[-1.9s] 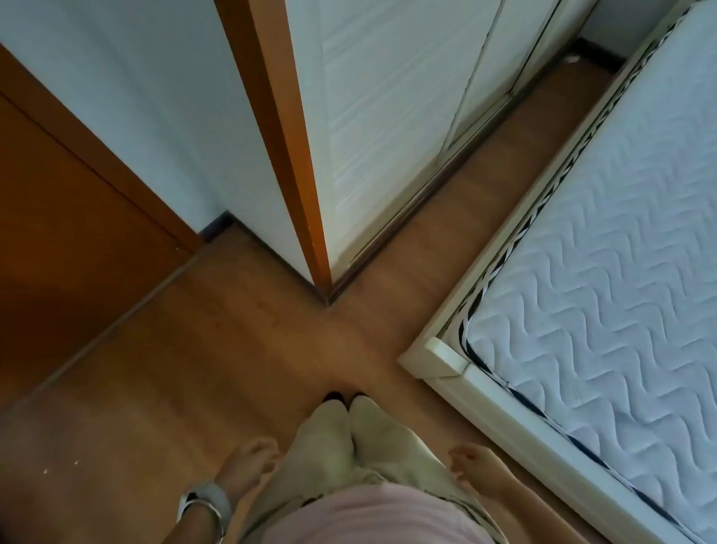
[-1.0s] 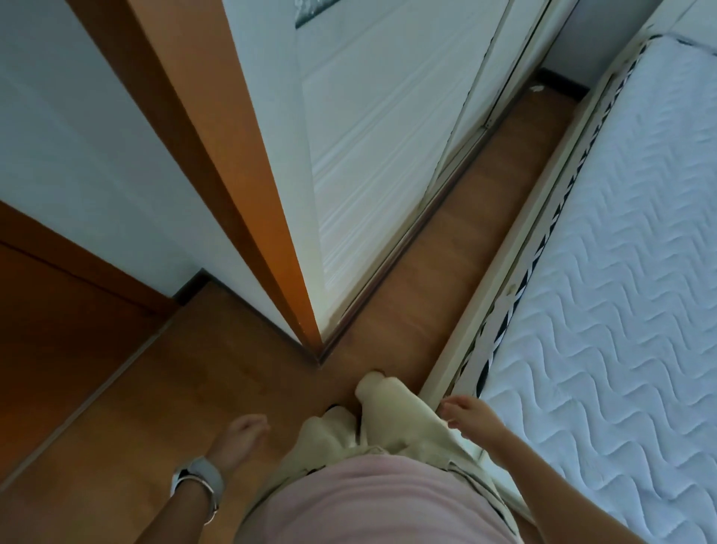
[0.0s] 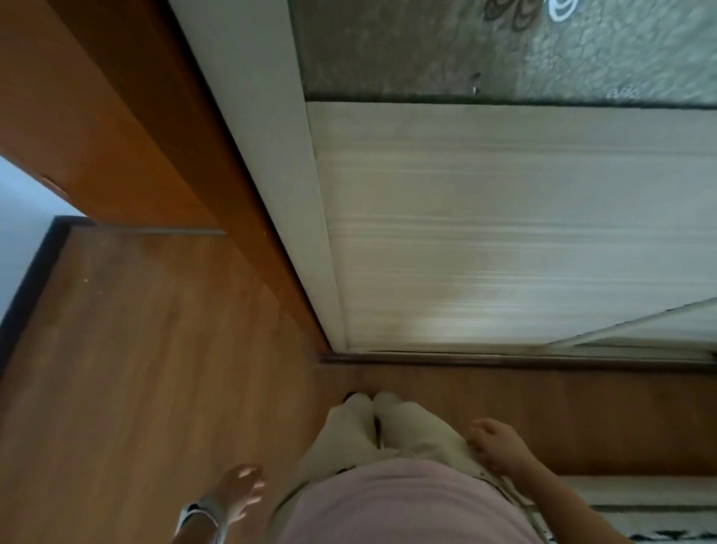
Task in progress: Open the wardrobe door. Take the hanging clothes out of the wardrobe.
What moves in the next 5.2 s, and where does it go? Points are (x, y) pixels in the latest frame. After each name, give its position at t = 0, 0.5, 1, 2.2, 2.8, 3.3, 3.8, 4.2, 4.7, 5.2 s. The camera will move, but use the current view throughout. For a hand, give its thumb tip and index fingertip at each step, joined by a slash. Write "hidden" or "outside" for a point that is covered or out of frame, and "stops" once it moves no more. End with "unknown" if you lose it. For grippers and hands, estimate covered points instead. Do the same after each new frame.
white sliding wardrobe door: (504, 146) (504, 146) outside outside hidden hidden hidden hidden hidden hidden
left hand: (262, 475)/(270, 472) (302, 390)/(328, 367) (298, 30)/outside outside outside outside unknown
right hand: (471, 433)/(466, 436) (479, 360)/(473, 360) (428, 67)/outside outside outside outside unknown

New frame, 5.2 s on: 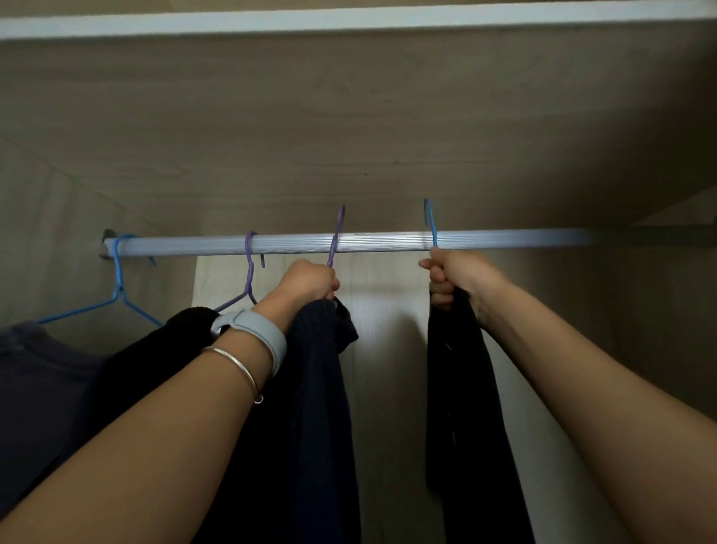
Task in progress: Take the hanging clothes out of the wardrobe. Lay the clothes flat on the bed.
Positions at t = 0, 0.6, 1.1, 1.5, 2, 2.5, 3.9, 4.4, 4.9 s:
black Li-Ning T-shirt on blue hanger: (470, 432) outside hidden hidden hidden hidden hidden hidden hidden
navy shorts on purple hanger: (319, 426) outside hidden hidden hidden hidden hidden hidden hidden
left hand: (330, 281)/(336, 283) (263, 399)/(283, 422) unknown
right hand: (431, 247)/(424, 262) (275, 365)/(260, 405) unknown

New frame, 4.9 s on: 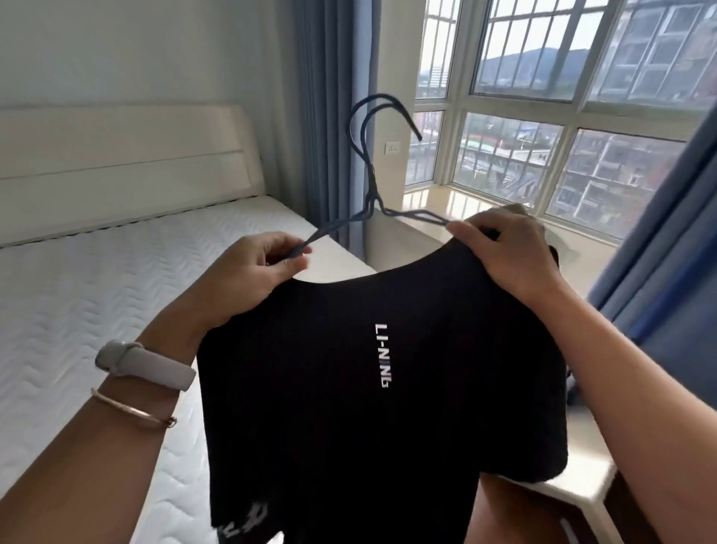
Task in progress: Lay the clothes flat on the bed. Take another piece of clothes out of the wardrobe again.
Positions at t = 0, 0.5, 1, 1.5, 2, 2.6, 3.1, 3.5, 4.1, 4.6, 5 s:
black Li-Ning T-shirt on blue hanger: (370, 404) (390, 291) (347, 314) (356, 358) (356, 358) (356, 358) hidden hidden hidden hidden hidden
navy shorts on purple hanger: (241, 522) (311, 317) (296, 311) (335, 266) (335, 266) (335, 266) hidden hidden hidden hidden hidden
left hand: (312, 256)/(321, 248) (332, 170)/(331, 167) (294, 232)/(292, 239) (297, 296)/(299, 298) (308, 353)/(313, 343) outside outside unknown
right hand: (448, 218)/(451, 231) (407, 145)/(407, 157) (340, 218)/(346, 228) (339, 272)/(344, 278) (368, 306)/(365, 311) outside outside outside unknown

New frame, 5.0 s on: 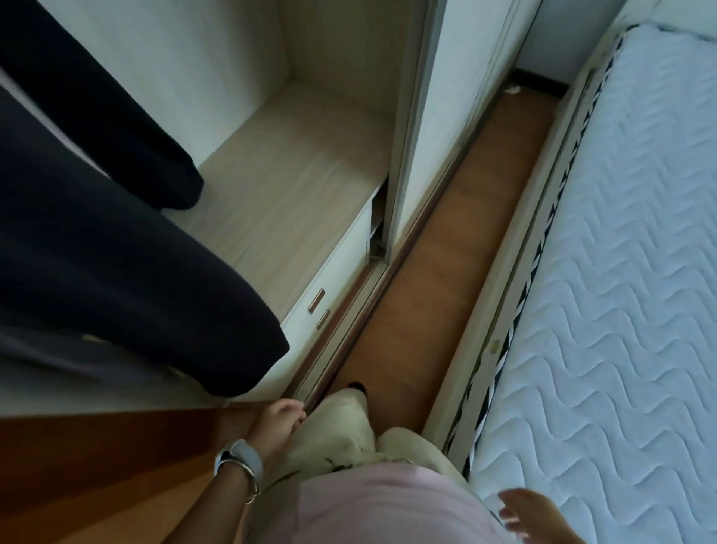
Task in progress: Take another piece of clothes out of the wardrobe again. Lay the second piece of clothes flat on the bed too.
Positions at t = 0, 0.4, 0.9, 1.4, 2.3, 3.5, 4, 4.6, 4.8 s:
left hand: (299, 412)/(308, 413) (313, 375)/(320, 375) (365, 395)/(369, 392) (165, 239)/(167, 219) unknown
right hand: (507, 503)/(501, 510) (500, 342)/(492, 347) (476, 241)/(476, 249) (235, 145)/(226, 143) unknown

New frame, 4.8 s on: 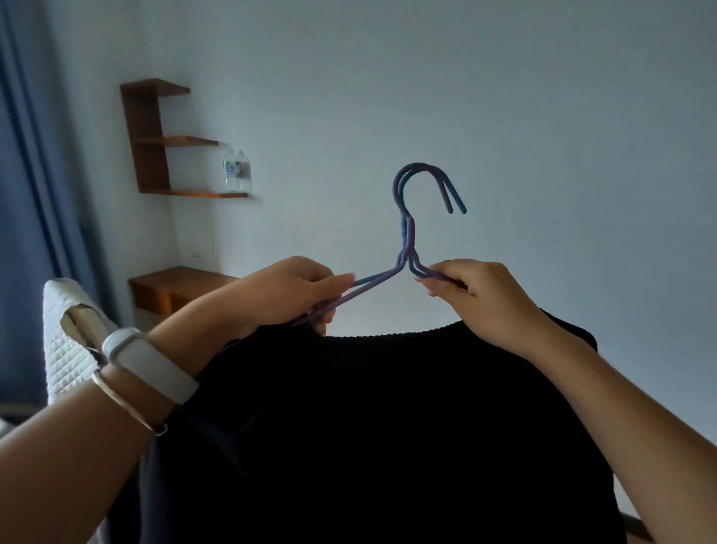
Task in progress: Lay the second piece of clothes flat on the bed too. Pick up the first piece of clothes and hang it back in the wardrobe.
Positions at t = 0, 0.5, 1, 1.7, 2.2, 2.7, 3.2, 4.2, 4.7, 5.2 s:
black trousers on purple hanger: (381, 443) (341, 329) (231, 325) (48, 341) outside outside outside outside stops
grey T-shirt on blue hanger: (102, 504) (190, 416) (113, 447) (112, 357) (48, 280) outside outside outside stops
left hand: (360, 273)/(337, 314) (330, 237)/(313, 242) (173, 267)/(149, 269) outside outside unknown
right hand: (422, 276)/(413, 281) (342, 218)/(332, 216) (207, 237)/(198, 236) (42, 273)/(41, 275) outside outside unknown

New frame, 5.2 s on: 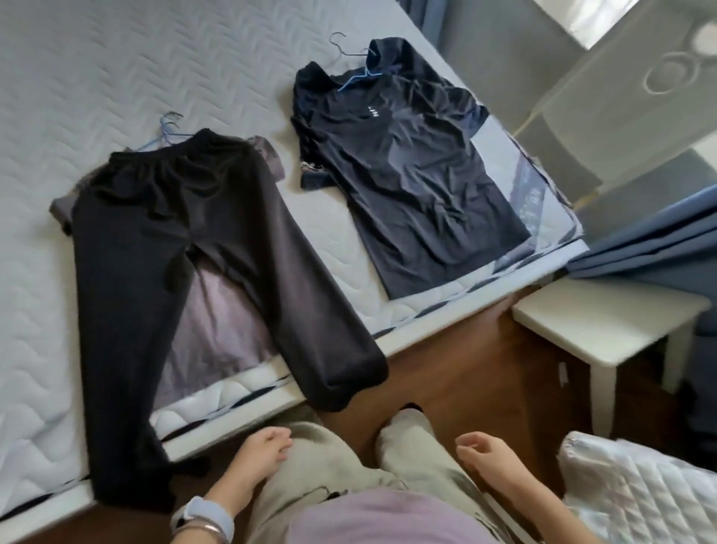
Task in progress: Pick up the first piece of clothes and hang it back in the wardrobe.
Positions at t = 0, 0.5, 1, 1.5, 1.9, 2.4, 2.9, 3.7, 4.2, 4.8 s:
black Li-Ning T-shirt on blue hanger: (414, 185) (414, 185) (414, 185) (414, 185) (414, 185) (414, 185) (393, 164) (414, 82) outside hidden
left hand: (288, 435)/(297, 438) (368, 370)/(373, 373) (423, 293)/(424, 296) (468, 283)/(469, 287) (402, 161)/(395, 164) (387, 130)/(362, 133) (384, 144)/(361, 134) outside unknown
right hand: (457, 451)/(452, 447) (554, 401)/(547, 400) (593, 278)/(585, 280) (602, 236)/(603, 238) (477, 151)/(479, 160) (398, 85)/(394, 82) (374, 71)/(371, 73) outside unknown

